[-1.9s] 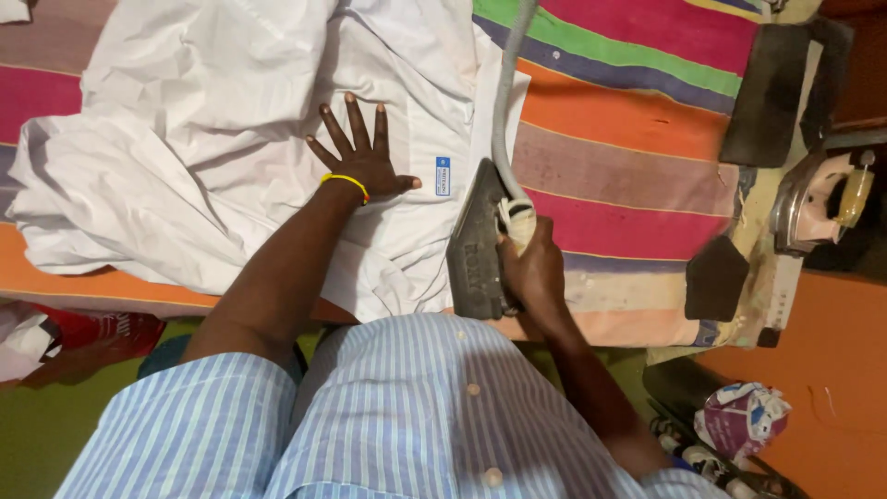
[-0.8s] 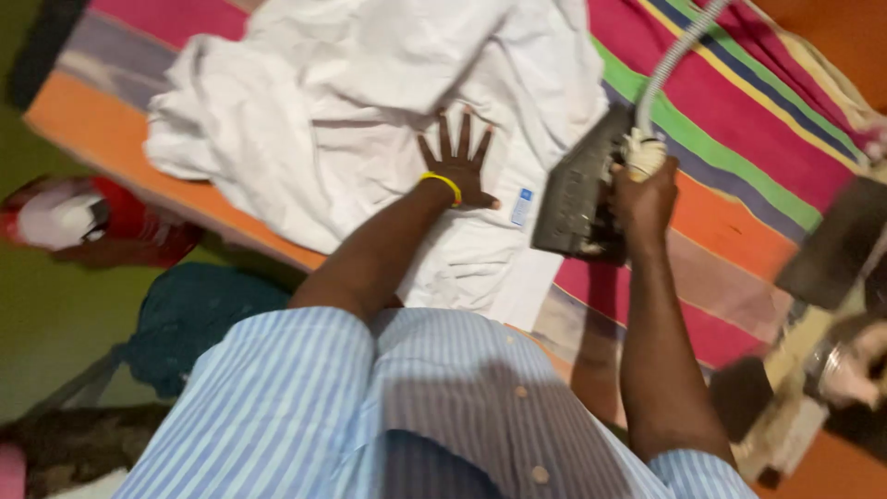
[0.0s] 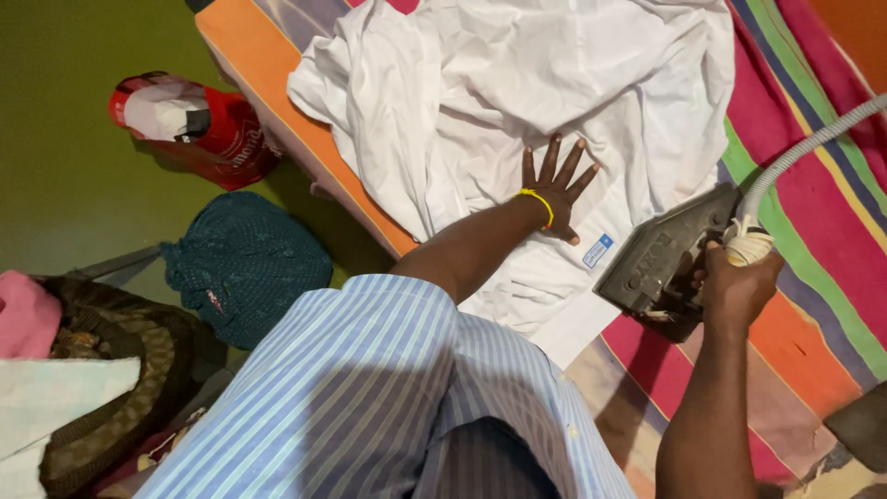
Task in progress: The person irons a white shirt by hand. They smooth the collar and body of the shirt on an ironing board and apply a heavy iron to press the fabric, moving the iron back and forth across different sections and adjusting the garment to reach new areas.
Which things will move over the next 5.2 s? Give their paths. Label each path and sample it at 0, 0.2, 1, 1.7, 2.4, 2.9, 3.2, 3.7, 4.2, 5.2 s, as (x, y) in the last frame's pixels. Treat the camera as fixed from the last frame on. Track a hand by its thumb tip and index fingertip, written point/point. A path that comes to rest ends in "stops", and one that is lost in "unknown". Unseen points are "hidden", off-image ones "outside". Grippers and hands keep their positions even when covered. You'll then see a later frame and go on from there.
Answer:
heavy dark iron with cloth-wrapped handle: (679, 261) (678, 261) (672, 255) (666, 257) (589, 329) (639, 269) (643, 266) (678, 256) (579, 368) (738, 375)
white shirt: (520, 146) (516, 145) (483, 142) (476, 152) (496, 135) (492, 137) (495, 132) (505, 134) (514, 151) (551, 176)
left hand: (575, 245)/(597, 164) (576, 245)/(598, 163) (576, 245)/(594, 165) (579, 240)/(595, 159) (580, 245)/(596, 161) (579, 245)/(598, 161) (577, 247)/(597, 161) (580, 246)/(599, 165) (586, 244)/(601, 202) (545, 321)/(539, 291)
right hand: (712, 242)/(754, 245) (716, 240)/(757, 244) (713, 242)/(753, 251) (703, 245)/(744, 251) (628, 335)/(655, 343) (687, 262)/(720, 274) (692, 259)/(724, 270) (730, 238)/(765, 244) (623, 379)/(642, 396) (605, 369)/(606, 371)

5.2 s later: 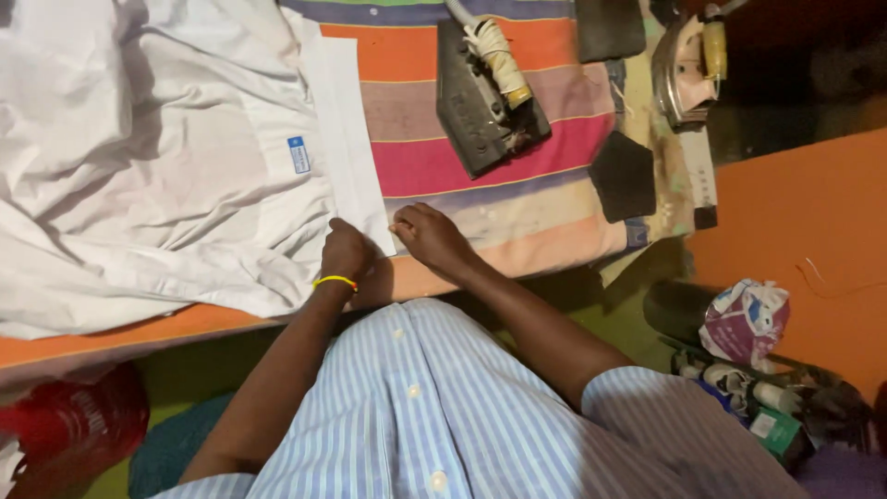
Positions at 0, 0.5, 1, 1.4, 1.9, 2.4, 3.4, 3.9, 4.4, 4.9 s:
white shirt: (173, 166) (180, 146) (165, 164) (132, 182) (34, 223) outside outside (155, 245) (147, 244) (144, 254)
left hand: (367, 240)/(338, 229) (384, 240)/(361, 240) (373, 244)/(364, 246) (341, 280)/(341, 275) (168, 324)/(135, 277) (72, 311)/(116, 297) outside (93, 271)/(77, 246) (3, 349)/outside outside
right hand: (394, 228)/(402, 226) (377, 227)/(378, 233) (383, 214)/(380, 220) (363, 221)/(375, 223) (196, 143)/(200, 109) (177, 236)/(132, 192) (288, 95)/(294, 115) (376, 194)/(375, 181) (310, 178)/(300, 169) (306, 187)/(303, 184)

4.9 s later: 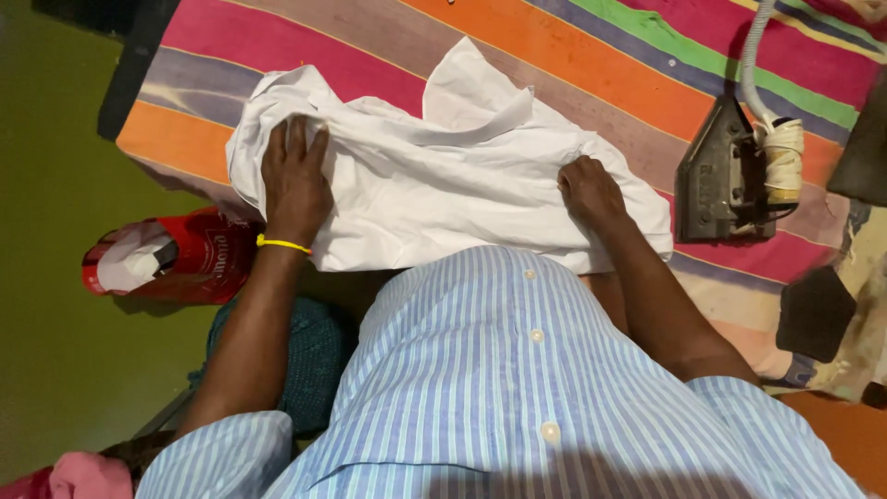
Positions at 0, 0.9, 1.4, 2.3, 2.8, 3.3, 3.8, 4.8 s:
white shirt: (437, 180) (446, 187) (460, 184) (320, 193) (113, 93) (349, 130) (420, 157) (441, 156)
left hand: (314, 171)/(324, 135) (345, 152)/(342, 139) (368, 150)/(369, 143) unknown
right hand: (564, 185)/(565, 182) (688, 114)/(678, 105) (721, 105)/(716, 103) (822, 200)/(786, 159) unknown

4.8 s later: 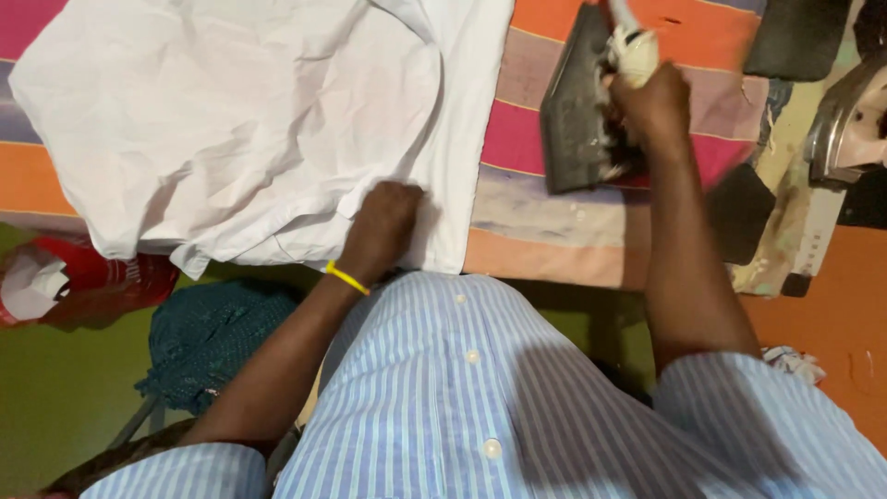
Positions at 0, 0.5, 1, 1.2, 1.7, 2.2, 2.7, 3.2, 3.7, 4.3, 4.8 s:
heavy dark iron with cloth-wrapped handle: (596, 108) (475, 92) outside outside outside outside outside (455, 86) (473, 142) outside outside
white shirt: (270, 125) (250, 125) (287, 115) (280, 116) (281, 113) (275, 91) (248, 118) (276, 121) (299, 124) (308, 111) (289, 78)
left hand: (416, 215)/(424, 194) (387, 168)/(395, 148) (394, 179)/(402, 169) (419, 156)/(423, 140) (465, 10)/outside (364, 112)/(371, 91) (346, 113)/(356, 93) (426, 234)/(436, 223) (425, 205)/(429, 197) (437, 188)/(443, 176) (479, 204)/(484, 159)
right hand: (607, 82)/(628, 84) (494, 187)/(501, 174) (492, 148)/(499, 150) (491, 135)/(499, 141) (497, 131)/(506, 131) outside outside/(475, 18) (518, 124)/(530, 121) (507, 169)/(531, 163) (513, 129)/(537, 128) outside

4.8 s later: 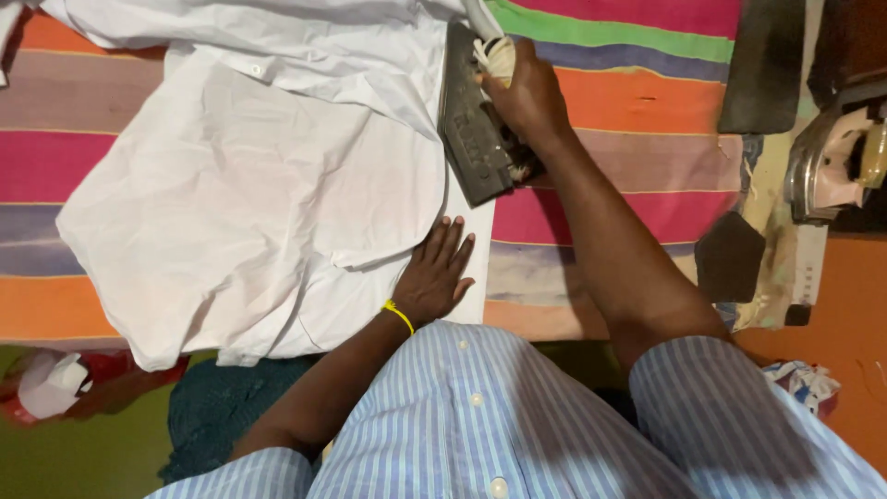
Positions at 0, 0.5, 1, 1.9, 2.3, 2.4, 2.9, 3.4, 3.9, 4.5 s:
heavy dark iron with cloth-wrapped handle: (485, 116) (480, 111) (512, 200) (489, 232) (500, 198) (501, 190) (511, 164) (507, 113) (512, 110) (524, 124)
white shirt: (284, 180) (275, 182) (310, 186) (309, 177) (309, 165) (306, 164) (313, 135) (358, 40) stops
left hand: (472, 280)/(472, 238) (473, 302)/(479, 251) (420, 310)/(441, 292) (374, 286)/(384, 264) (369, 283)/(378, 262) (370, 280)/(378, 259) (375, 204)/(389, 196) unknown
right hand: (481, 79)/(514, 52) (474, 55)/(490, 58) (514, 174)/(550, 157) (493, 211)/(526, 202) (503, 176)/(538, 164) (504, 165)/(540, 152) (515, 120)/(549, 104) (512, 110)/(549, 74) (517, 110)/(544, 88) (528, 101)/(556, 86)

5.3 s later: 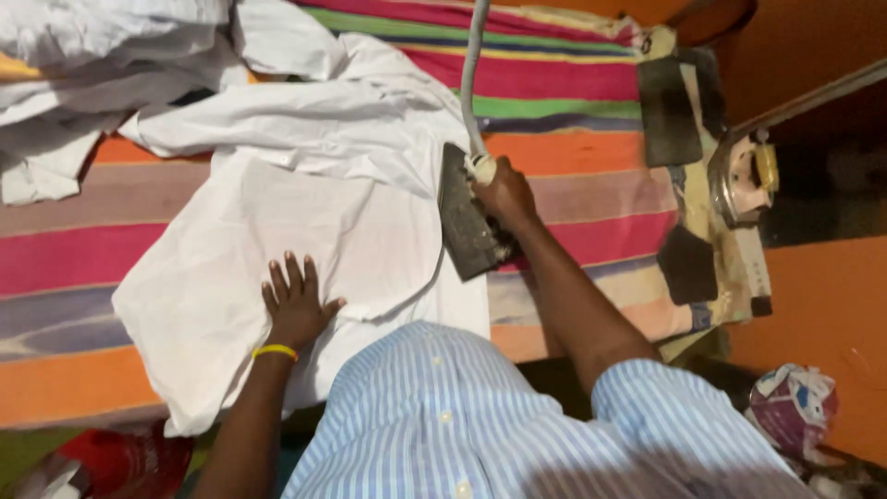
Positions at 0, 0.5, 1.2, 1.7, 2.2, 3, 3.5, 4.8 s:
right hand: (472, 183)/(494, 168) (481, 147)/(486, 162) (483, 141)/(483, 145) (475, 147)/(487, 157) (473, 147)/(487, 153) (493, 176)/(512, 186) (511, 213)/(524, 215) (471, 185)/(490, 168)

